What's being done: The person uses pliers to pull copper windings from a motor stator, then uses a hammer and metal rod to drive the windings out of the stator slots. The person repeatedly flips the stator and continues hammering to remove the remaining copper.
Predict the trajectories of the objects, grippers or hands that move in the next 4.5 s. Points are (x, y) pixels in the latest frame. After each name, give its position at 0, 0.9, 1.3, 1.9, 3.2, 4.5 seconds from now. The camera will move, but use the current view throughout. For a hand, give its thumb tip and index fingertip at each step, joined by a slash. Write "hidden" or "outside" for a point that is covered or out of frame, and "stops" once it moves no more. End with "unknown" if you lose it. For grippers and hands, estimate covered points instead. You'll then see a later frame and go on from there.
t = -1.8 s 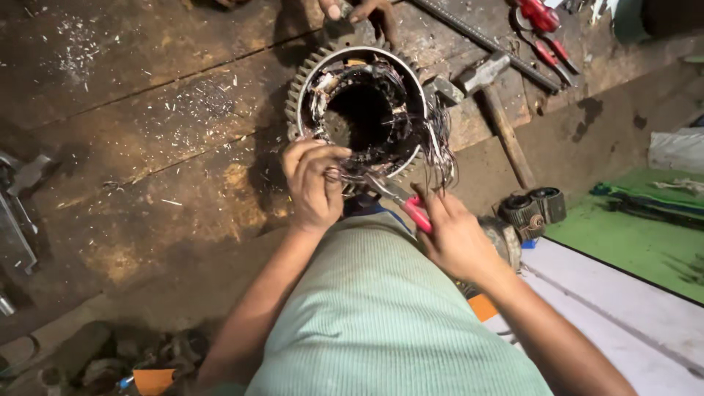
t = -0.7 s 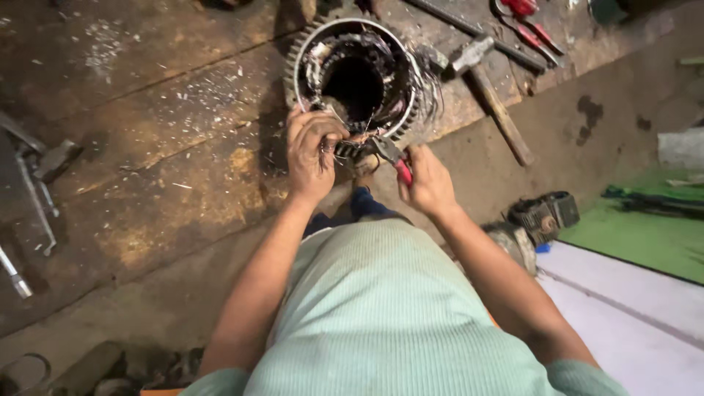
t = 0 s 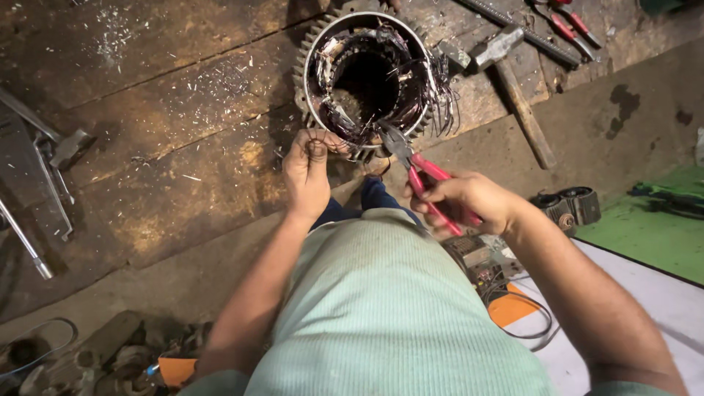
finned motor stator: (366, 81) (368, 82) (368, 82) (371, 77) (374, 76) (373, 66)
red-handled combination pliers: (420, 171) (367, 211) (418, 211) (449, 200) (435, 161) (462, 166)
scrap of copper wire: (319, 147) (228, 204) (195, 97) (195, 97) hidden hidden
left hand: (322, 142)/(331, 144) (191, 195)/(208, 192) (124, 118)/(115, 111) (410, 110)/(388, 97) (400, 128)/(383, 123) (407, 130)/(391, 122)
right hand: (427, 200)/(410, 195) (391, 231)/(386, 192) (417, 234)/(419, 201) (445, 222)/(448, 205) (427, 180)/(427, 187) (460, 183)/(467, 164)

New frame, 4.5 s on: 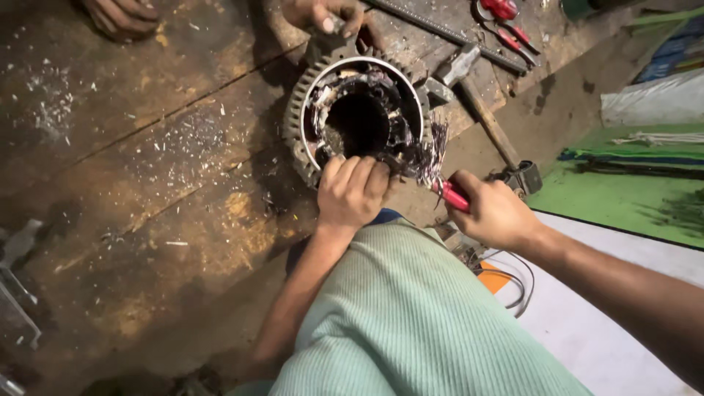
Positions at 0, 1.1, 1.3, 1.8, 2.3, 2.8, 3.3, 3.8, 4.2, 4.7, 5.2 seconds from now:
red-handled combination pliers: (447, 191) (427, 209) (416, 201) (414, 199) (420, 195) (436, 182) (424, 195) (406, 188) (439, 184) (427, 183) (426, 187)
left hand: (398, 173)/(381, 166) (362, 150)/(358, 140) (371, 151)/(360, 142) (382, 160)/(367, 157) (379, 160)/(367, 151) (388, 164)/(376, 155) (394, 180)/(373, 167) (352, 152)/(360, 139) (353, 137)/(375, 112) (389, 175)/(395, 166) (361, 188)/(359, 184)
right hand: (449, 209)/(451, 188) (450, 236)/(429, 208) (439, 231)/(413, 219) (423, 221)/(404, 210) (445, 217)/(410, 200) (439, 202)/(443, 183) (419, 197)/(421, 177) (418, 214)/(419, 176) (462, 214)/(437, 200) (440, 206)/(416, 201) (440, 212)/(408, 204)

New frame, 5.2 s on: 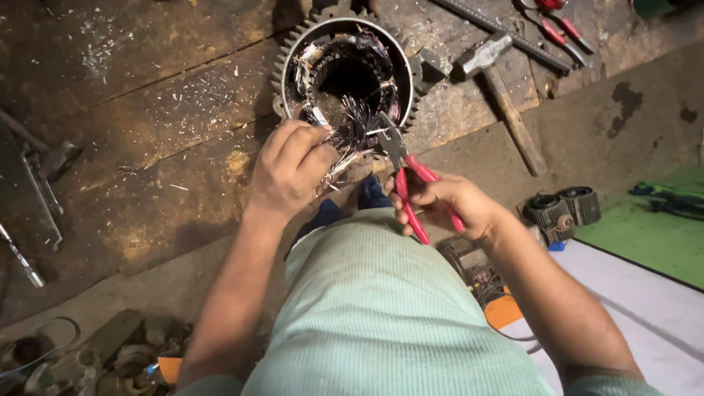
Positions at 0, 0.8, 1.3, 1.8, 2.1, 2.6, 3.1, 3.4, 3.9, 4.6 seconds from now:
finned motor stator: (347, 84) (347, 84) (347, 84) (347, 84) (347, 84) (347, 84) (347, 84) (347, 84) (353, 94) (361, 108)
red-handled combination pliers: (409, 171) (400, 180) (384, 186) (388, 180) (390, 180) (383, 181) (394, 181) (399, 174) (433, 159) (436, 184)
scrap of copper wire: hidden hidden hidden (328, 184) (312, 183) outside (76, 95) (141, 102) (141, 102) hidden
left hand: (330, 154)/(328, 149) (335, 153)/(309, 106) (367, 150)/(363, 131) (317, 184)/(324, 171) (278, 197)/(280, 180) (0, 136)/(11, 121) (142, 100)/(53, 56) (362, 179)/(351, 128) unknown
right hand: (417, 198)/(390, 186) (396, 187)/(391, 196) (372, 187)/(365, 197) (383, 187)/(371, 196) (384, 187)/(371, 197) (382, 181)/(371, 191) (390, 189)/(382, 198) (391, 194)/(389, 196) (429, 183)/(450, 185) (433, 187)/(442, 170)

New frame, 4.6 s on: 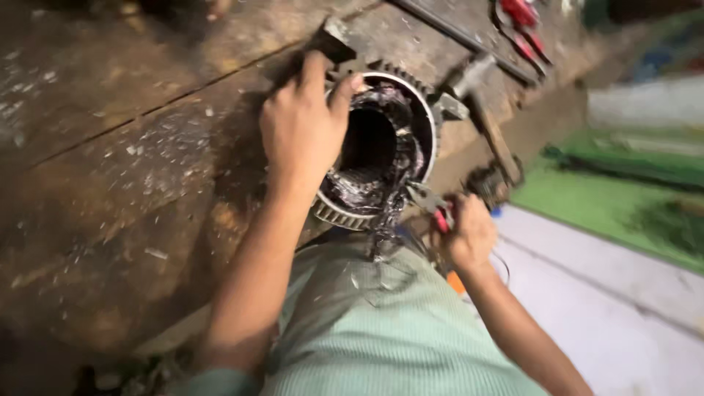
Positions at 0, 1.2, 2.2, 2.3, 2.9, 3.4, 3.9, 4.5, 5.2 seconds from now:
finned motor stator: (365, 145) (361, 140) (344, 132) (341, 126) (337, 96) (378, 94) (310, 100) (296, 107) (296, 107)
red-handled combination pliers: (437, 209) (485, 136) outside stops
forked steel rod: (456, 35) (456, 35) (456, 35) (456, 35) (456, 35) (456, 35) (456, 35) (456, 35) outside
left hand: (360, 73)/(325, 63) (310, 227)/(301, 201) (305, 203)/(260, 179) (273, 187)/(257, 163) (265, 153)/(265, 129) (326, 20)/outside (296, 120)/(281, 73) (262, 192)/(239, 173) (217, 222)/(200, 215)
right hand: (435, 214)/(445, 197) (476, 155)/(485, 130) outside/(300, 20) outside/(303, 21) outside/(393, 17) (485, 134)/(466, 120) (300, 218)/(277, 191) (473, 27)/(477, 22) (485, 56)/(491, 32)

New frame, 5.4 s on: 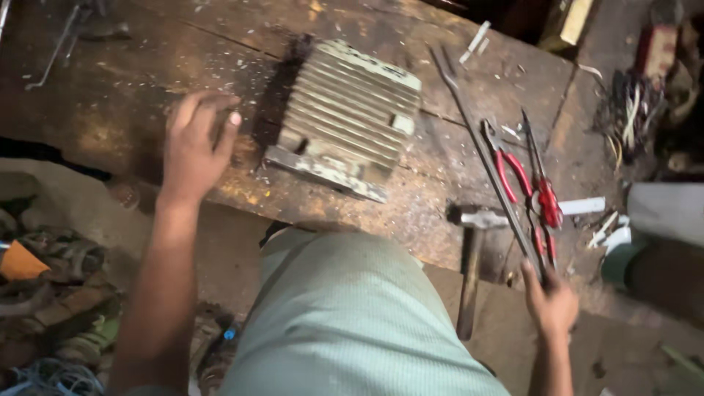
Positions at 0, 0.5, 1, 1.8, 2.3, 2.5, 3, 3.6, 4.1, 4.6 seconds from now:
forked steel rod: (489, 171) (478, 265) (484, 239) (474, 226) (462, 214) (473, 201) (453, 229) (450, 234) (457, 221) (459, 227)
left hand: (235, 118)/(231, 101) (282, 71)/(307, 36) (285, 86)/(306, 52) (260, 114)/(264, 96) (276, 144)/(263, 136) (298, 103)/(292, 101) (317, 74)/(297, 76) (299, 144)/(299, 148) (277, 107)/(280, 95) (296, 79)/(297, 76)
right hand: (525, 267)/(542, 265) (525, 329)/(533, 336) (525, 280)/(543, 278) (508, 262)/(527, 259) (484, 240)/(504, 238) (496, 225)/(517, 225) (465, 240)/(479, 240) (462, 254)/(476, 244) (470, 239)/(488, 238) (462, 243)/(478, 239)

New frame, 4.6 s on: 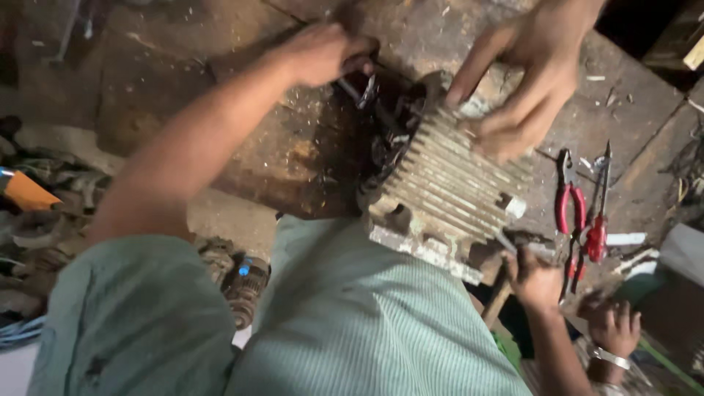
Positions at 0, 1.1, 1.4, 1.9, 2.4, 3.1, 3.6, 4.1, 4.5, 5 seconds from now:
forked steel rod: (504, 240) (482, 239) (470, 230) (460, 215) (483, 258) (493, 230) (516, 233) (518, 235) (547, 243) (552, 243)
wooden-handled hammer: (504, 288) (504, 288) (504, 288) (504, 288) (504, 288) (503, 252) (473, 278) (459, 263) (472, 262) (475, 262)
left hand: (370, 66)/(369, 57) (347, 99)/(354, 107) (347, 74)/(349, 85) (336, 58)/(311, 56) (473, 269)/(496, 255) (476, 231)/(480, 217) (493, 231)/(502, 214) (495, 234)/(505, 214) (518, 228)/(525, 219) (521, 225)/(523, 215)
right hand: (502, 253)/(517, 250) (487, 260)/(499, 254) (476, 256)/(484, 258) (476, 253)/(494, 244) (489, 274)/(498, 250) (488, 275)/(511, 271) (450, 292)/(458, 279) (429, 273)/(440, 268) (437, 269)/(445, 267) (439, 273)/(446, 269)

